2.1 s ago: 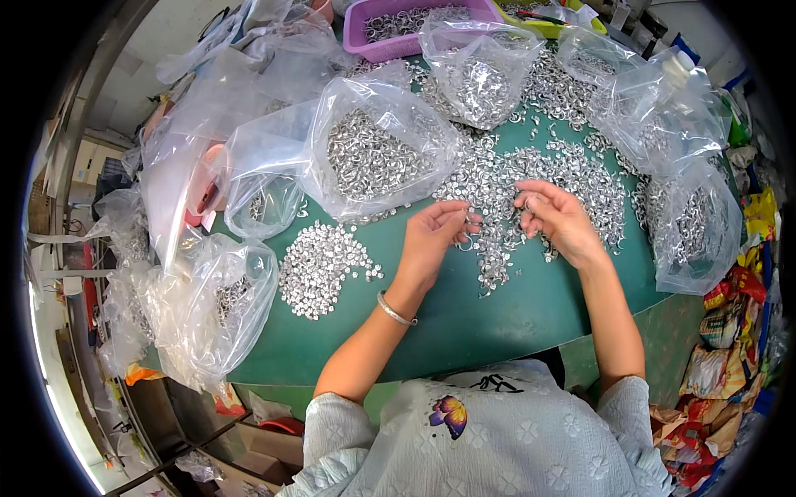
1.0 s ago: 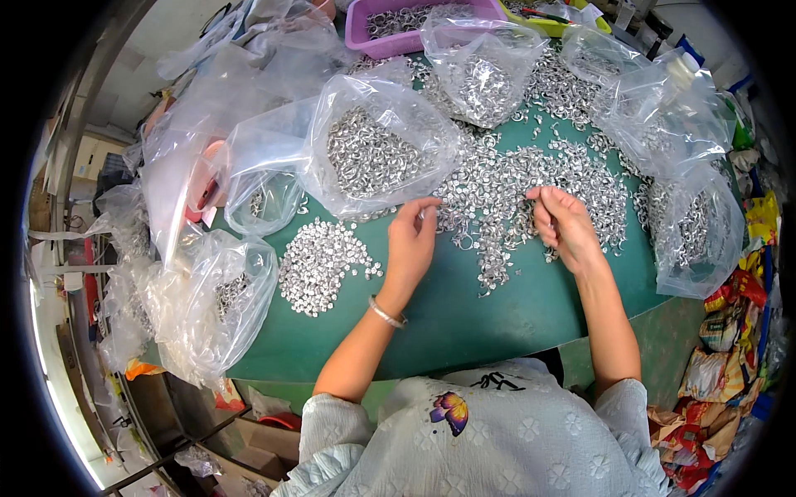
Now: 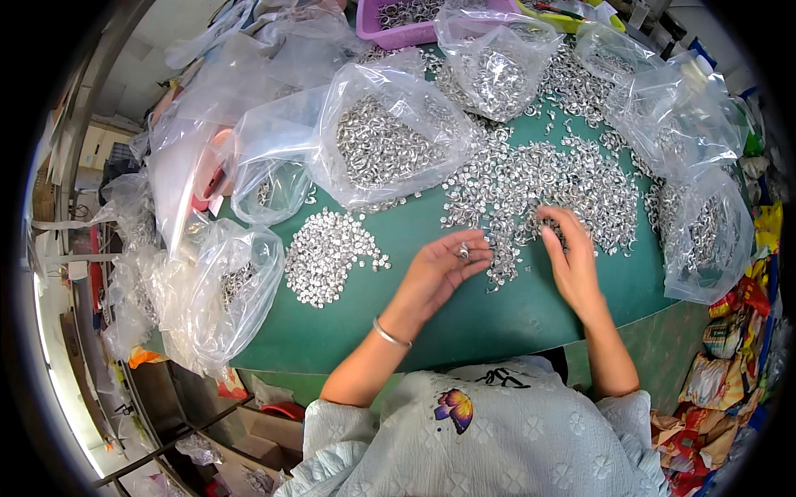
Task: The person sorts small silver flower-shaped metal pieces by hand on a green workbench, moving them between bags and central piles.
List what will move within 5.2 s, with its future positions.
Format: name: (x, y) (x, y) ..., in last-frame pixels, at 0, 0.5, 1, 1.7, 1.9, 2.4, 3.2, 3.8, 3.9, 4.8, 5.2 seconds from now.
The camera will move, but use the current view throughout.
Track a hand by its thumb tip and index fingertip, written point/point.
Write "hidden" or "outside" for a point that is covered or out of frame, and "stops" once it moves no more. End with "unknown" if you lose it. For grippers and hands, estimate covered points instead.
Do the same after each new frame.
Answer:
left hand: (468, 257)/(479, 229) (507, 273)/(523, 235) (484, 269)/(495, 253) (466, 283)/(479, 263) (448, 274)/(456, 254) (472, 265)/(473, 251) (471, 272)/(475, 253) (471, 271)/(473, 261) (454, 263)/(454, 254) (519, 323)/(520, 293) (506, 319)/(508, 296)
right hand: (542, 230)/(539, 215) (626, 248)/(617, 233) (651, 227)/(670, 207) (528, 269)/(527, 254) (544, 277)/(544, 265) (534, 268)/(538, 250) (507, 279)/(507, 268) (507, 288)/(509, 281) (508, 297)/(509, 288) (529, 257)/(530, 251) (535, 300)/(536, 295)

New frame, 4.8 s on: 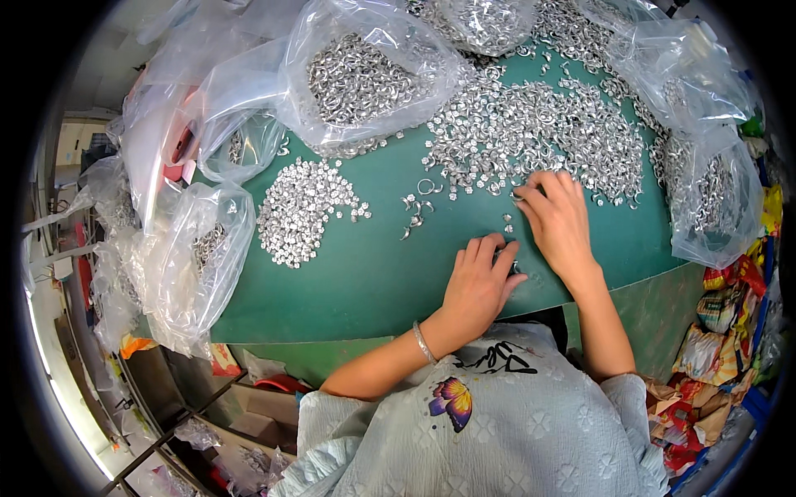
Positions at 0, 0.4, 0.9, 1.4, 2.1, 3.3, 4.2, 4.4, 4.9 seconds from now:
left hand: (516, 280)/(516, 246) (502, 275)/(503, 248) (493, 286)/(498, 262) (409, 251)/(400, 227) (469, 274)/(470, 249) (417, 88)/(432, 60) (446, 8)/outside (443, 12)/(454, 1) (444, 12)/(444, 8)
right hand: (525, 205)/(526, 198) (533, 253)/(534, 247) (518, 282)/(519, 273) (539, 267)/(541, 255) (513, 268)/(509, 261) (521, 161)/(521, 133) (507, 55)/(497, 45) stops

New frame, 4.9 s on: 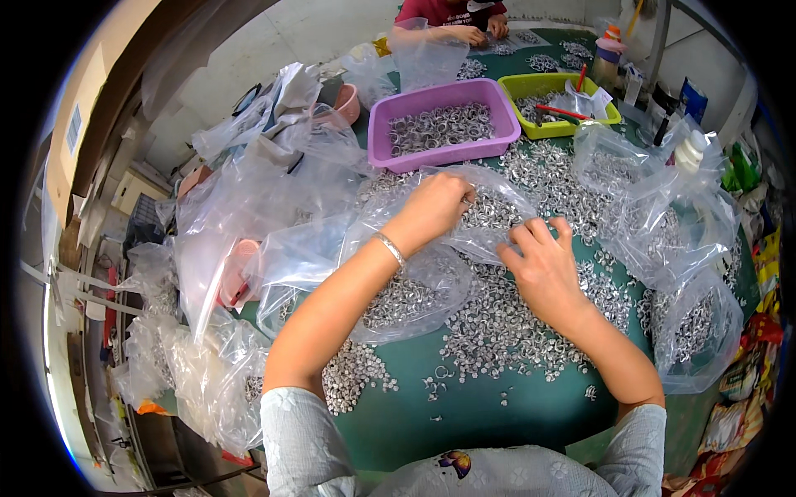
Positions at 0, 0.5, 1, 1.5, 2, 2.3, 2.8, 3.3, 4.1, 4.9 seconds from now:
silver metal ring: (440, 372) (440, 372) (440, 372) (440, 372) hidden hidden hidden (585, 324) hidden hidden
left hand: (462, 206)/(462, 200) (460, 218)/(469, 203) (442, 285)/(467, 258) (447, 413)/(431, 385) (441, 409)/(433, 386) (455, 379)/(450, 352) (501, 349)/(505, 324) (510, 301)/(509, 286) (504, 317)/(508, 308) (524, 341)/(532, 338)
right hand: (513, 262)/(507, 252) (545, 241)/(534, 229) (529, 329)/(524, 296) (492, 401)/(485, 380) (487, 367)/(488, 364) (520, 334)/(507, 336) (549, 309)/(557, 292) (594, 292)/(582, 302) (548, 304)/(552, 299) (569, 314)/(577, 300)

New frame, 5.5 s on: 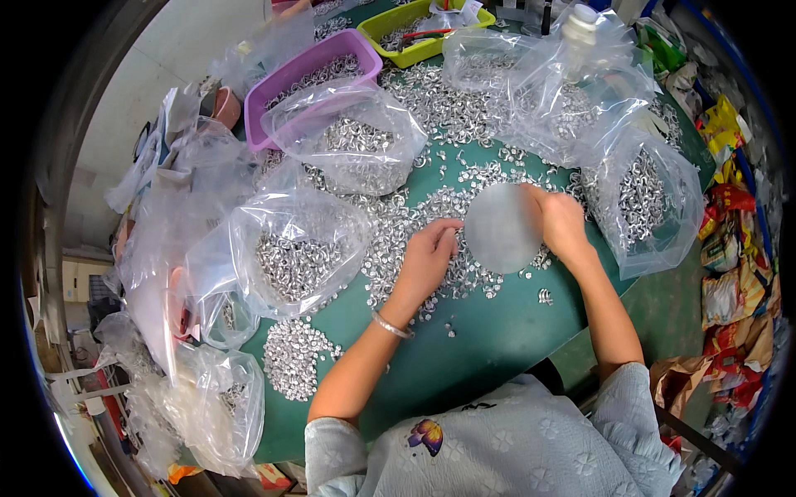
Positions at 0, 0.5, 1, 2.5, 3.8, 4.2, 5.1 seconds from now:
left hand: (449, 233)/(462, 223) (443, 249)/(454, 233) (415, 295)/(429, 280) (277, 415)/(263, 391) (397, 362)/(390, 343) (397, 367)/(401, 338) (412, 366)/(398, 348)
right hand: (522, 206)/(521, 193) (508, 291)/(502, 279) (572, 253)/(562, 240) (537, 43)/(524, 38) (434, 313)/(430, 309) (515, 316)/(518, 313) (450, 343)/(446, 339)

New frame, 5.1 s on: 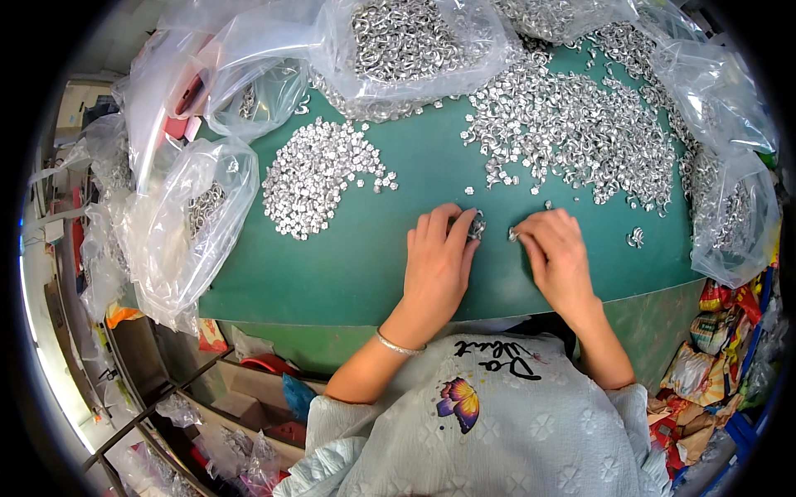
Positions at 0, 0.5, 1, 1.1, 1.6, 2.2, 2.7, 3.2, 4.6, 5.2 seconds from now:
left hand: (468, 244)/(466, 211) (463, 263)/(460, 237) (475, 264)/(470, 231) (479, 262)/(479, 231) (499, 267)/(507, 235) (461, 232)/(483, 210) (466, 187)/(472, 172) (488, 180)/(495, 163) (499, 178)/(516, 156) (489, 223)/(503, 197)
right hand: (527, 235)/(528, 227) (513, 234)/(510, 211) (523, 228)/(522, 216) (509, 234)/(509, 222) (615, 240)/(623, 232) (517, 218)/(513, 194) (509, 200)/(502, 189) (536, 235)/(534, 220) (581, 199)/(583, 177) (537, 224)/(540, 215)

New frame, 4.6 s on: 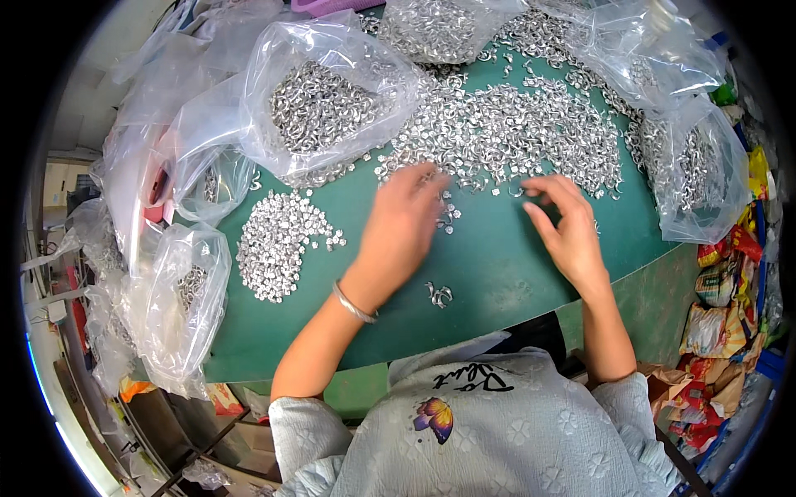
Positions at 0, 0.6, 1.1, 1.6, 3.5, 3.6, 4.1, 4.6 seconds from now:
left hand: (438, 211)/(449, 185) (439, 255)/(445, 228) (451, 305)/(457, 275) (456, 304)/(466, 283) (430, 231)/(435, 214) (433, 236)/(440, 216) (414, 237)/(420, 216) (469, 248)/(471, 224)
right hand: (524, 209)/(520, 187) (488, 243)/(488, 235) (481, 249)/(481, 234) (478, 234)/(477, 222) (483, 243)/(480, 231) (472, 234)/(469, 216) (445, 233)/(443, 223) (515, 233)/(524, 208)

